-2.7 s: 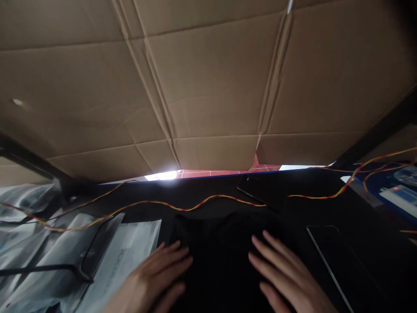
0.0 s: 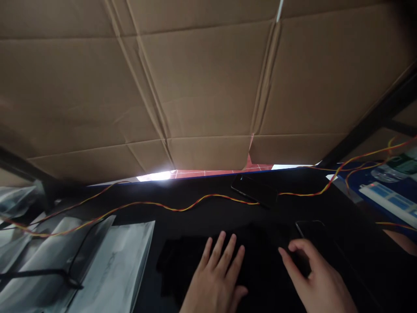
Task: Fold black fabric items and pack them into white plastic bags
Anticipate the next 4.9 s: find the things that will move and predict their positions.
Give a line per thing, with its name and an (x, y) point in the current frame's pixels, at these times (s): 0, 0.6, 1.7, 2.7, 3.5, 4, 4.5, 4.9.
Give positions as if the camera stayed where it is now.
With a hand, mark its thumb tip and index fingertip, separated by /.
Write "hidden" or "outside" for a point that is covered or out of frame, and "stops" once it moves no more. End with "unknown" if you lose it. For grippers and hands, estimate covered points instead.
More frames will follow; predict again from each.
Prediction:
black fabric garment: (231, 265) (211, 264) (227, 258) (204, 250) (213, 257) (213, 257) (213, 257) (213, 266)
translucent white plastic bag: (117, 265) (117, 265) (117, 265) (117, 265) (120, 266) (173, 262) (171, 264) (169, 266)
left hand: (237, 278)/(244, 248) (189, 260)/(196, 233) (204, 279)/(207, 243) (198, 274)/(202, 240) (145, 274)/(154, 248) unknown
right hand: (282, 248)/(286, 249) (232, 271)/(216, 257) (258, 254)/(266, 232) (218, 272)/(203, 255) unknown

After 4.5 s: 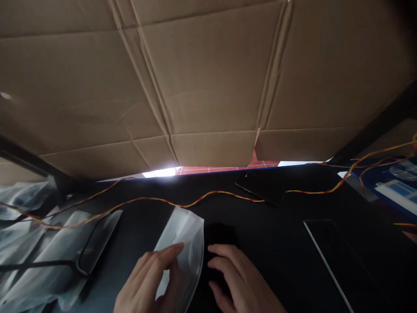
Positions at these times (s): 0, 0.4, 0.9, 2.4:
black fabric garment: (216, 261) (218, 263) (222, 254) (210, 255)
translucent white plastic bag: (175, 259) (173, 260) (168, 258) (176, 270)
right hand: (220, 281)/(206, 269) (215, 252)/(212, 221) (231, 251)/(231, 237) (209, 255)/(216, 208)

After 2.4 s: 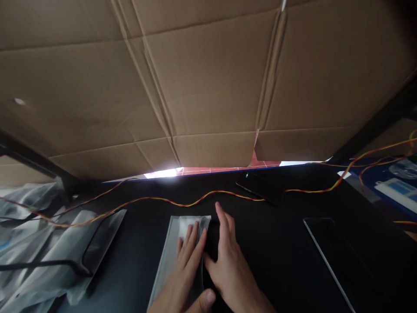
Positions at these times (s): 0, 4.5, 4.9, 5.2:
translucent white plastic bag: (179, 263) (106, 252) (120, 254) (120, 254)
left hand: (212, 294)/(204, 237) (126, 256)/(126, 235) (197, 260)/(203, 231) (223, 262)/(223, 231)
right hand: (210, 253)/(216, 206) (247, 264)/(237, 241) (247, 266)/(237, 238) (244, 267)/(238, 237)

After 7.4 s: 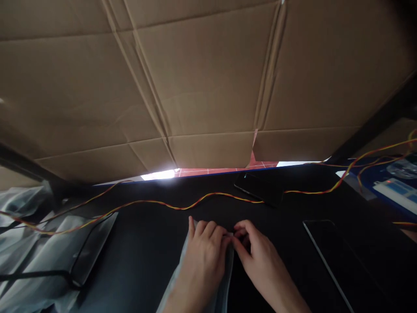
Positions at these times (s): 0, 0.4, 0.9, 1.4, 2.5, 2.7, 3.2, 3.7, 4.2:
translucent white plastic bag: (202, 274) (212, 278) (205, 274) (205, 276) (198, 267) (199, 267) (142, 266) (122, 264) (122, 264)
left hand: (221, 236)/(228, 239) (219, 233)/(227, 240) (203, 218)/(208, 225) (201, 233)/(201, 209) (205, 272)/(202, 239) (205, 275)/(202, 241) (151, 266)/(152, 238) (195, 276)/(207, 251) (206, 263)/(210, 230)
right hand: (235, 235)/(233, 237) (229, 230)/(228, 242) outside unknown

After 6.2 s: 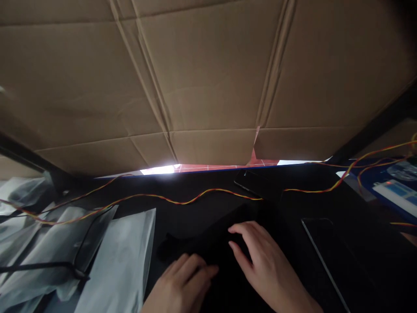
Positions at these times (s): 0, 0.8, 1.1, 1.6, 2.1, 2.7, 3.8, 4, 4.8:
black fabric garment: (218, 252) (221, 254) (220, 254) (212, 255) (224, 256) (222, 257) (223, 270) (232, 269) (240, 268)
right hand: (237, 241)/(229, 230) (236, 244)/(229, 222) (230, 268)/(231, 221) (238, 268)/(234, 222) (247, 245)/(245, 217) (261, 221)/(255, 214) (259, 278)/(253, 259) (258, 274)/(252, 258) (294, 254)/(303, 232)

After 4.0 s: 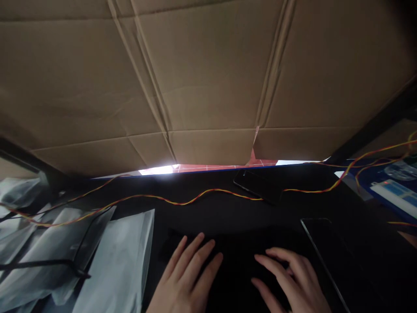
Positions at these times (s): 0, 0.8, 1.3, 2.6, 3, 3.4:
black fabric garment: (231, 270) (240, 268) (243, 269) (236, 266) (210, 260) (225, 259)
left hand: (201, 273)/(221, 252) (195, 273)/(203, 242) (201, 275)/(209, 245) (201, 274)/(206, 241) (191, 270)/(192, 238) (221, 260)/(221, 229)
right hand: (258, 274)/(251, 258) (294, 254)/(302, 232) (292, 248)/(293, 242) (274, 248)/(278, 238) (230, 269)/(211, 260) (239, 256)/(227, 230)

